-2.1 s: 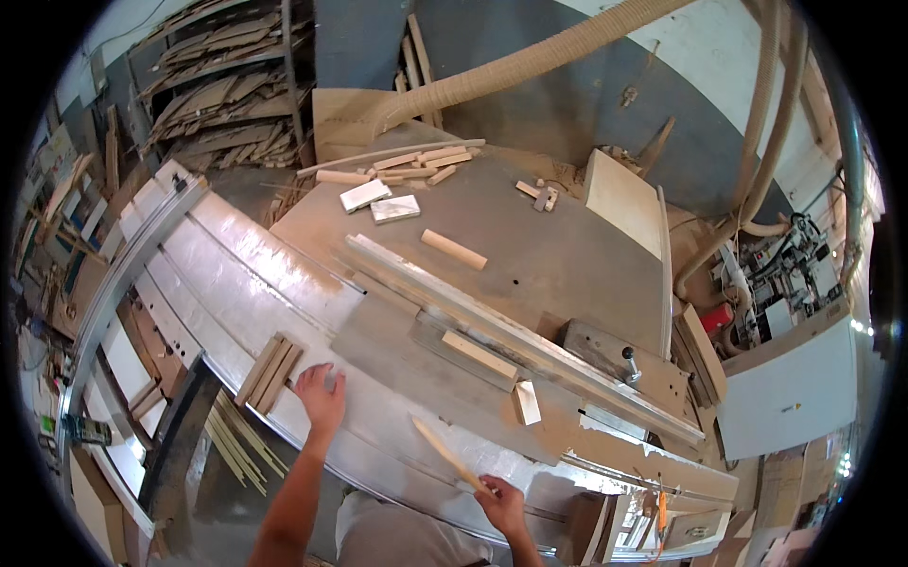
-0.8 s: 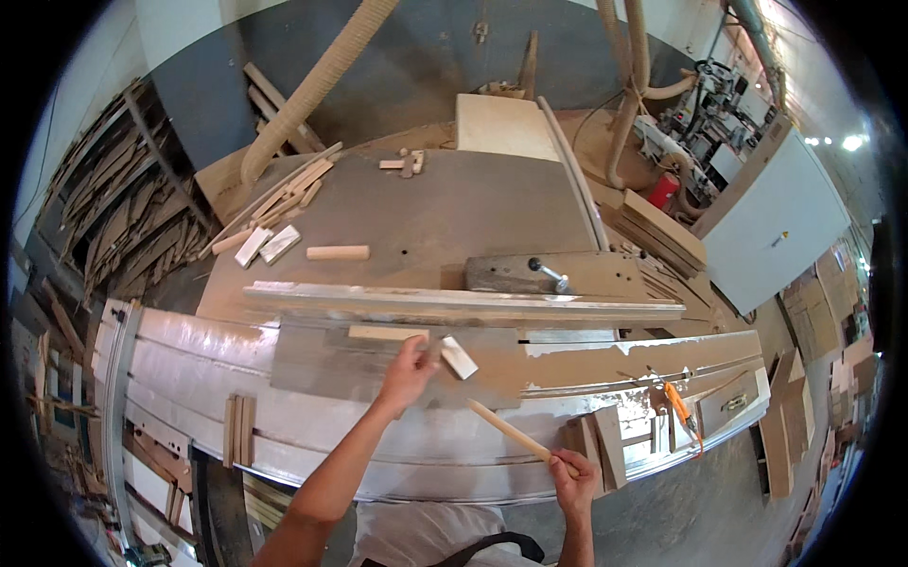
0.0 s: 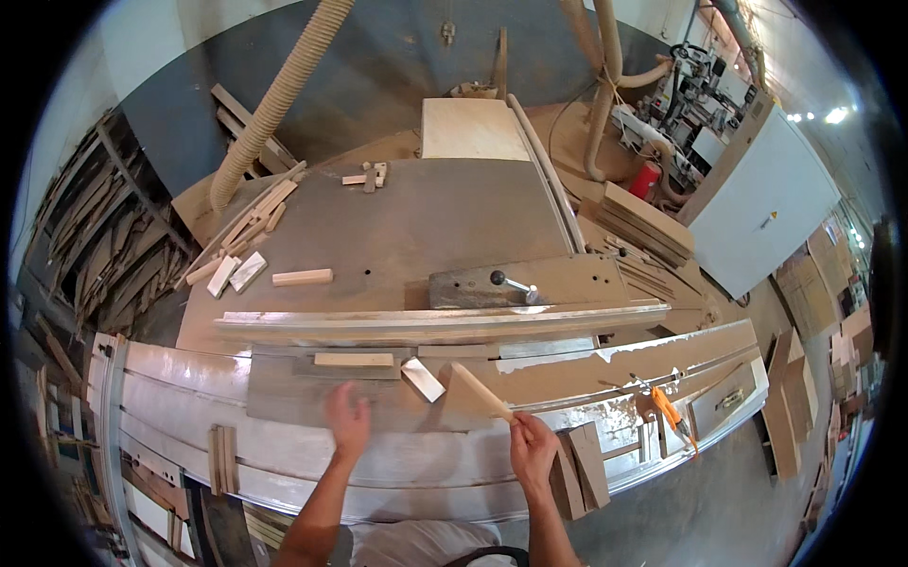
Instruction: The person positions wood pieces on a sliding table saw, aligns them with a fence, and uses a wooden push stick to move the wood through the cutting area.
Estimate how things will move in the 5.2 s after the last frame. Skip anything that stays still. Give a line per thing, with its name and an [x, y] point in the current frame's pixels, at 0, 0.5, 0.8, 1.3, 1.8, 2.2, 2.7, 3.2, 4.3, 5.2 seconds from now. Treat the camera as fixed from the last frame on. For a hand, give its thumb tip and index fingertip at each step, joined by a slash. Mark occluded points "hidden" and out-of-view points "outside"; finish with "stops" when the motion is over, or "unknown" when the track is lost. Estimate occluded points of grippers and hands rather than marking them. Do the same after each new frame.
pointed wooden push stick: [482, 393] [507, 369] [499, 357] [496, 358] [486, 347] [463, 348] [445, 347] [425, 344] [296, 356] [382, 472]
thin brown wood strip: [457, 350] [457, 350] [457, 350] [451, 348] [435, 349] [409, 349] [392, 348] [370, 348] [259, 351] [297, 351]
left hand: [362, 403]/[350, 385] [300, 448]/[280, 440] [299, 447]/[280, 440] [299, 448]/[279, 441] [303, 447]/[283, 439] [303, 448]/[283, 441] [304, 449]/[283, 441] [303, 448]/[283, 441] [308, 449]/[288, 443] [266, 348]/[249, 344]
right hand: [515, 423]/[518, 415] [550, 381]/[552, 375] [541, 359]/[541, 354] [540, 359]/[541, 354] [527, 344]/[532, 334] [504, 345]/[508, 336] [486, 338]/[489, 332] [466, 331]/[469, 324] [325, 355]/[328, 346] [407, 510]/[416, 503]

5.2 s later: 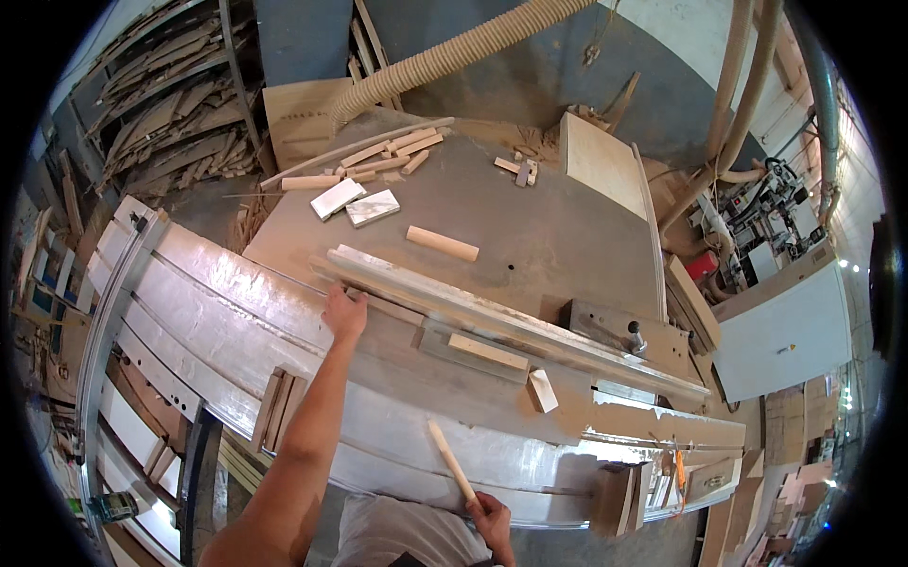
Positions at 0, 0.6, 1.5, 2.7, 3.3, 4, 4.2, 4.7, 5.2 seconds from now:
pointed wooden push stick: [451, 461] [457, 452] [457, 444] [458, 444] [458, 451] [656, 446] [647, 471] [564, 360] [593, 393]
thin brown wood strip: [390, 309] [362, 369] [290, 407] stops
thin brown wood strip: [640, 498] [640, 498] [640, 498] [640, 498] [640, 498] [645, 483] [643, 489] [563, 387] [581, 388]
left hand: [363, 296]/[342, 284] [350, 401]/[340, 395] [282, 434]/[243, 428] [236, 443]/[246, 419] [226, 432]/[238, 406] [274, 433]/[276, 437] [283, 434]/[284, 440] [283, 438]/[279, 451] [281, 438]/[281, 452]
right hand: [470, 503]/[475, 497] [480, 493]/[482, 488] [483, 483]/[481, 483] [485, 482]/[483, 482] [472, 488]/[473, 480] [633, 490]/[642, 488] [633, 504]/[640, 503] [571, 400]/[577, 390] [610, 433]/[616, 412]

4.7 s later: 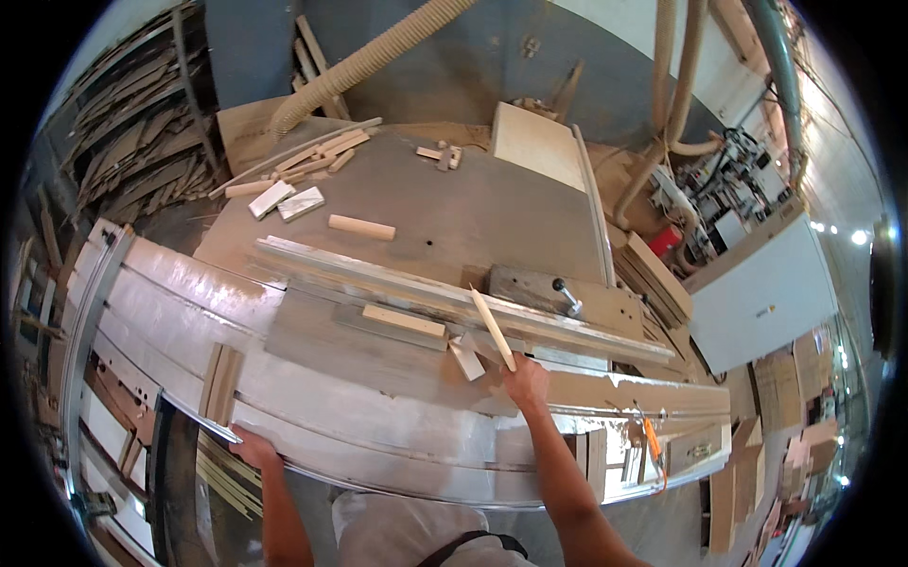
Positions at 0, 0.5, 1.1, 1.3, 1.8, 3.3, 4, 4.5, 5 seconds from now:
pointed wooden push stick: [492, 329] [526, 359] [533, 377] [539, 375] [542, 367] [520, 337] [489, 327] [458, 317] [392, 302]
thin brown wood strip: [480, 349] [493, 345] [493, 345] [493, 345] [494, 342] [457, 327] [420, 316] [387, 305] [328, 294]
right hand: [506, 370]/[511, 359] [552, 401]/[556, 378] [563, 405]/[564, 389] [572, 399]/[570, 384] [574, 393]/[573, 378] [563, 345]/[559, 336] [531, 332]/[528, 325] [501, 320]/[497, 313] [433, 308]/[428, 300]

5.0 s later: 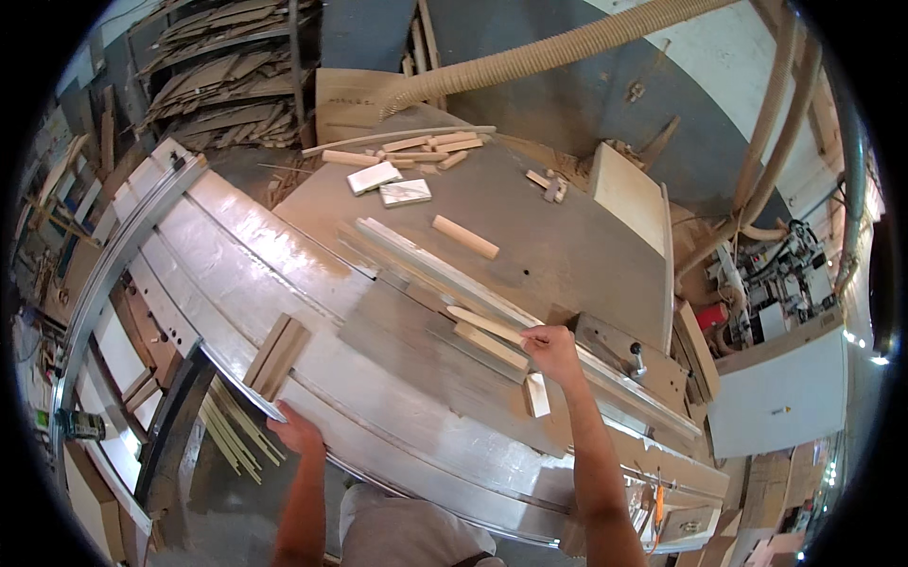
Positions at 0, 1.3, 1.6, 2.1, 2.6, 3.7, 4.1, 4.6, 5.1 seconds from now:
pointed wooden push stick: [487, 325] [485, 456] [512, 464] [564, 479] [574, 441] [607, 403] [605, 401] [585, 389] [561, 374]
thin brown wood strip: [426, 299] [358, 291] [372, 356] [566, 385] [563, 387] [559, 378] [555, 374] [534, 363] [505, 344]
left hand: [278, 402]/[273, 414] [342, 273]/[335, 275] [381, 327]/[378, 321] [554, 393]/[566, 379] [506, 395]/[515, 377] [345, 416]/[335, 407] [345, 415]/[335, 408] [347, 418]/[338, 412] [350, 421]/[342, 414]
right hand: [526, 342]/[522, 333] [497, 496]/[507, 485] [523, 498]/[530, 490] [565, 521]/[569, 515] [574, 480]/[578, 474] [640, 420]/[636, 416] [638, 414]/[635, 413] [621, 403]/[618, 400] [602, 388]/[597, 385]

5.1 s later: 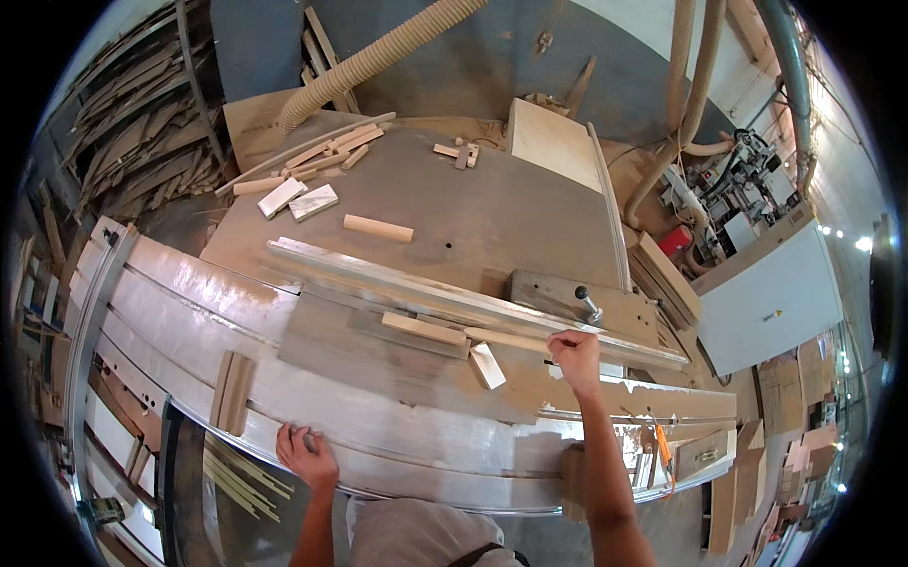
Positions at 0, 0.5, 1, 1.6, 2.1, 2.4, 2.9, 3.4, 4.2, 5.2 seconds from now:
pointed wooden push stick: [506, 339] [477, 328] [415, 314] [395, 394] [415, 439] [428, 436] [513, 420] [543, 400] [567, 361] [507, 344]
thin brown wood strip: [441, 323] [412, 312] [351, 300] [328, 291] [326, 298] [317, 299] [472, 362] [509, 350] [510, 345] [445, 327]
left hand: [316, 437]/[306, 431] [317, 437]/[307, 432] [319, 439]/[308, 433] [307, 363]/[290, 353] [299, 285]/[294, 289] [283, 298]/[279, 291] [441, 347]/[432, 345] [469, 341]/[463, 337] [332, 410]/[314, 399] [338, 414]/[318, 401]
right hand: [554, 343]/[549, 342] [523, 329]/[520, 327] [460, 315]/[458, 312] [443, 413]/[442, 406] [455, 468]/[456, 461] [469, 462]/[467, 455] [544, 459]/[544, 451] [561, 437]/[564, 428] [606, 375]/[604, 368] [553, 354]/[550, 348]

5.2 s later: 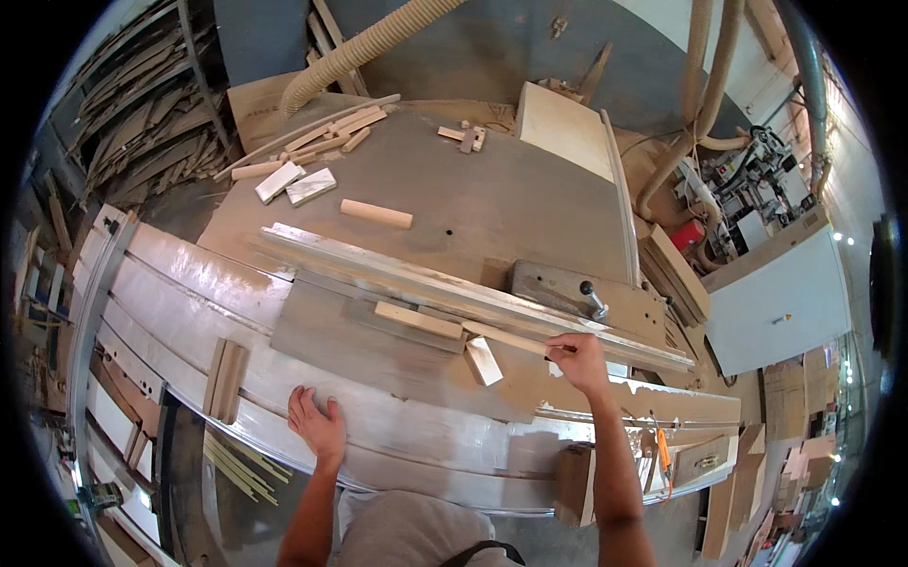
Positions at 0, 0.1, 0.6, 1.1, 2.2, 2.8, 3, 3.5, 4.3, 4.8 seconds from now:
pointed wooden push stick: [505, 337] [504, 337] [502, 323] [497, 322] [465, 313] [424, 301] [401, 296] [355, 296] [411, 396] [396, 406]
thin brown wood strip: [443, 316] [440, 315] [436, 315] [433, 308] [402, 298] [361, 292] [343, 288] [303, 275] [283, 289] [219, 328]
left hand: [330, 403]/[310, 390] [329, 403]/[310, 391] [329, 408]/[308, 395] [325, 417]/[304, 409] [328, 418]/[306, 412] [338, 417]/[316, 405] [340, 417]/[318, 404] [315, 369]/[291, 357] [249, 294]/[253, 293] [187, 350]/[200, 348]
right hand: [553, 350]/[550, 343] [552, 348]/[549, 341] [553, 327]/[550, 321] [551, 337]/[543, 326] [516, 328]/[511, 316] [472, 313]/[469, 305] [451, 305]/[446, 296] [400, 322]/[403, 312] [455, 439]/[455, 428] [445, 448]/[444, 437]

